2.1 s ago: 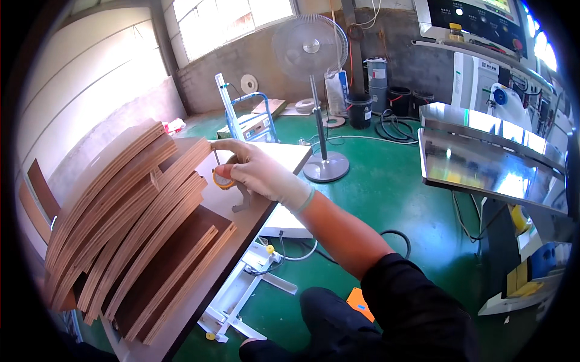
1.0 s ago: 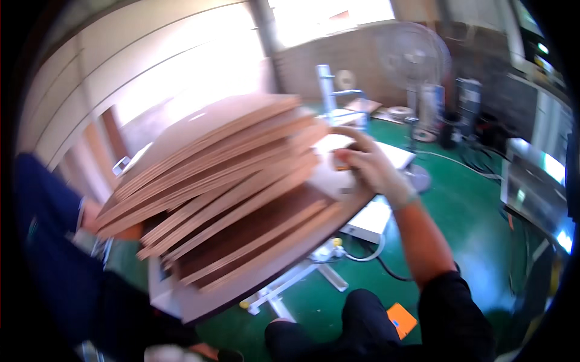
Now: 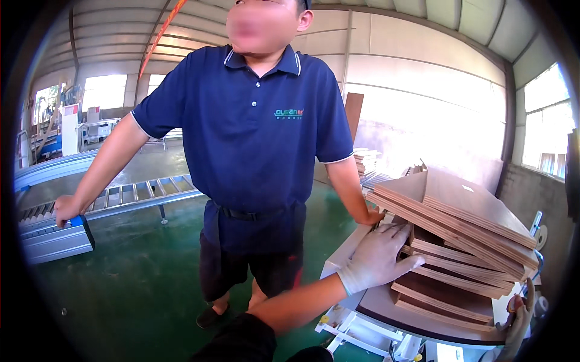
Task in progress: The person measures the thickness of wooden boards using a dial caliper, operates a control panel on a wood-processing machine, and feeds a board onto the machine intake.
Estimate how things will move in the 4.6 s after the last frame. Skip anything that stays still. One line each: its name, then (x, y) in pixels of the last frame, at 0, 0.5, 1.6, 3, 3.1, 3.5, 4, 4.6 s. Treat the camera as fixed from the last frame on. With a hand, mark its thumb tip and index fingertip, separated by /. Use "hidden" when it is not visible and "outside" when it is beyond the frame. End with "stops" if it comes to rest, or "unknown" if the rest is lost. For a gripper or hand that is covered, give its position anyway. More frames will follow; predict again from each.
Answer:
dial thickness gauge with yellow rim: (513, 306) (515, 301) (517, 300) (509, 310) (507, 309) (506, 307) (508, 315) (504, 321)
stack of brown plywood boards: (453, 222) (453, 222) (453, 222) (452, 228) (451, 227) (451, 226) (451, 225) (460, 231)
left hand: (420, 260)/(404, 224) (418, 259)/(405, 226) (423, 261)/(407, 226) (386, 236)/(391, 216) (383, 235)/(387, 216) (375, 231)/(379, 210) (376, 237)/(384, 215) (380, 232)/(384, 210)
right hand: (521, 297)/(529, 279) (522, 295)/(527, 273) (521, 296)/(525, 282) (514, 304)/(520, 285) (512, 302)/(517, 284) (511, 300)/(519, 275) (514, 307)/(522, 277) (510, 316)/(517, 284)

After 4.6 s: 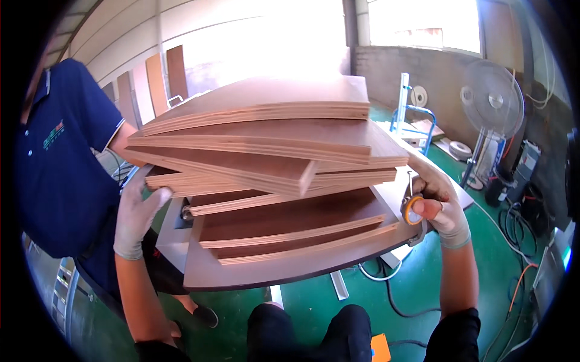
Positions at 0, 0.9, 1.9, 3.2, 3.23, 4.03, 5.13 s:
dial thickness gauge with yellow rim: (413, 210) (423, 155) (405, 129) (405, 130) (406, 130) (405, 130) (420, 140)
stack of brown plywood boards: (267, 131) (282, 129) stops
left hand: (167, 192)/(164, 163) (184, 242)/(148, 198) (262, 290)/(220, 236) (266, 290)/(225, 237) (267, 290)/(226, 236) (267, 289)/(222, 239) (253, 280)/(240, 243)
right hand: (417, 207)/(403, 155) (429, 151)/(431, 91) (405, 128)/(397, 81) (401, 123)/(397, 89) (401, 122)/(397, 89) (401, 119)/(395, 90) (420, 127)/(414, 93)

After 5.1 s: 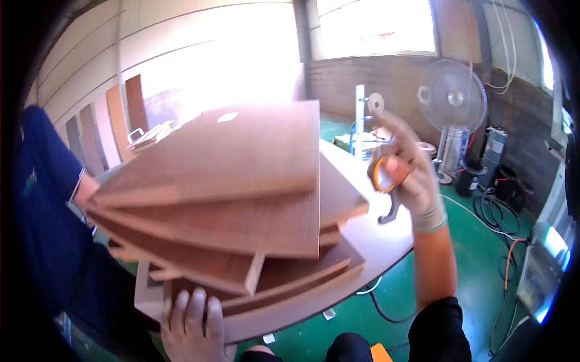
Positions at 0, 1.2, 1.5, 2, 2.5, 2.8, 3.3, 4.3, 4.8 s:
left hand: (234, 333)/(213, 303) (261, 357)/(241, 305) outside unknown

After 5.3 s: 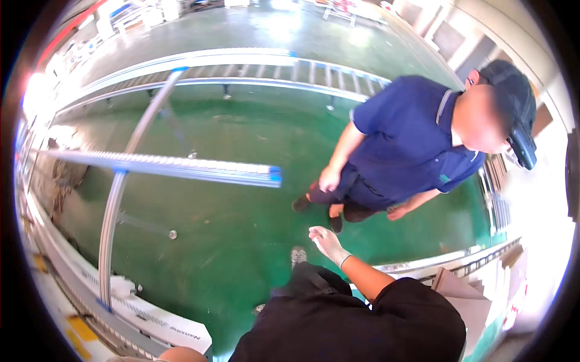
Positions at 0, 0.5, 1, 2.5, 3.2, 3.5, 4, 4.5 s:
long roller support rail with blue end cap: (136, 164) (197, 103) (155, 112) (218, 34) (233, 30) (230, 34) (273, 65) (273, 65)
right hand: (312, 236)/(310, 232) (338, 197)/(331, 189) (332, 151)/(332, 151) (304, 58)/(306, 59) (235, 34)/(227, 37) (260, 72)/(256, 73) (231, 74)/(228, 76) (223, 70)/(219, 73)

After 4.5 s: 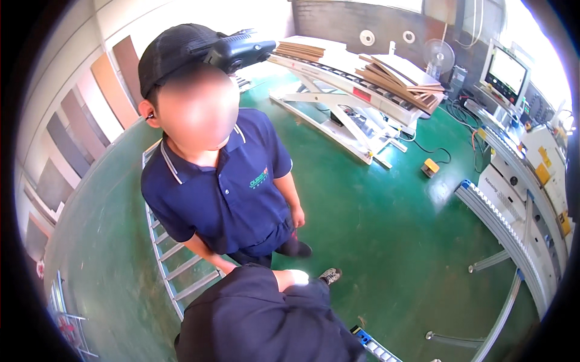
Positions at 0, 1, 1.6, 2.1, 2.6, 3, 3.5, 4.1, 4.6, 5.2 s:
left hand: (307, 284)/(303, 283) (365, 250)/(359, 249) (377, 250)/(371, 251) (390, 249)/(382, 249) (405, 228)/(400, 230) (396, 183)/(395, 187) (420, 163)/(420, 170) (458, 135)/(457, 138) (471, 109)/(471, 111) (477, 126)/(477, 120)
right hand: (435, 361)/outside outside (427, 308)/(434, 311) (425, 316)/(428, 319) (431, 296)/(432, 298) (470, 178)/(474, 176) (466, 197)/(467, 204) (466, 200)/(463, 208) (480, 171)/(479, 177) (510, 144)/(510, 144)

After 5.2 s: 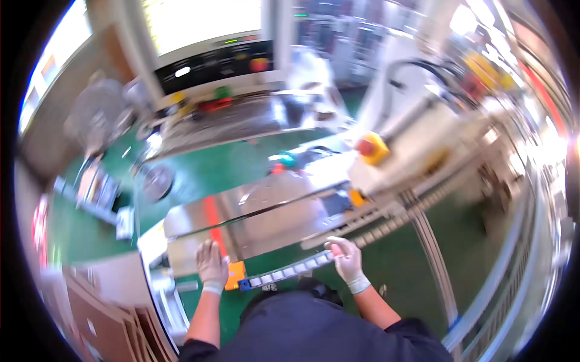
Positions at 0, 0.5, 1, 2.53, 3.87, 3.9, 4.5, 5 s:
black computer mouse: (295, 109) (295, 109) (295, 109) (295, 109) (295, 109) (295, 109) (293, 120) (294, 123)
left hand: (225, 259)/(215, 244) (166, 218)/(171, 217) (149, 162)/(154, 157) (149, 172)/(150, 161) (149, 202)/(148, 188) (149, 202)/(147, 188) (153, 190)/(148, 184) (172, 226)/(163, 227)
right hand: (332, 247)/(329, 241) (317, 149)/(318, 135) (324, 126)/(324, 113) (320, 119)/(319, 108) (335, 147)/(333, 135) (335, 147)/(334, 135) (302, 126)/(308, 111) (311, 131)/(309, 114)

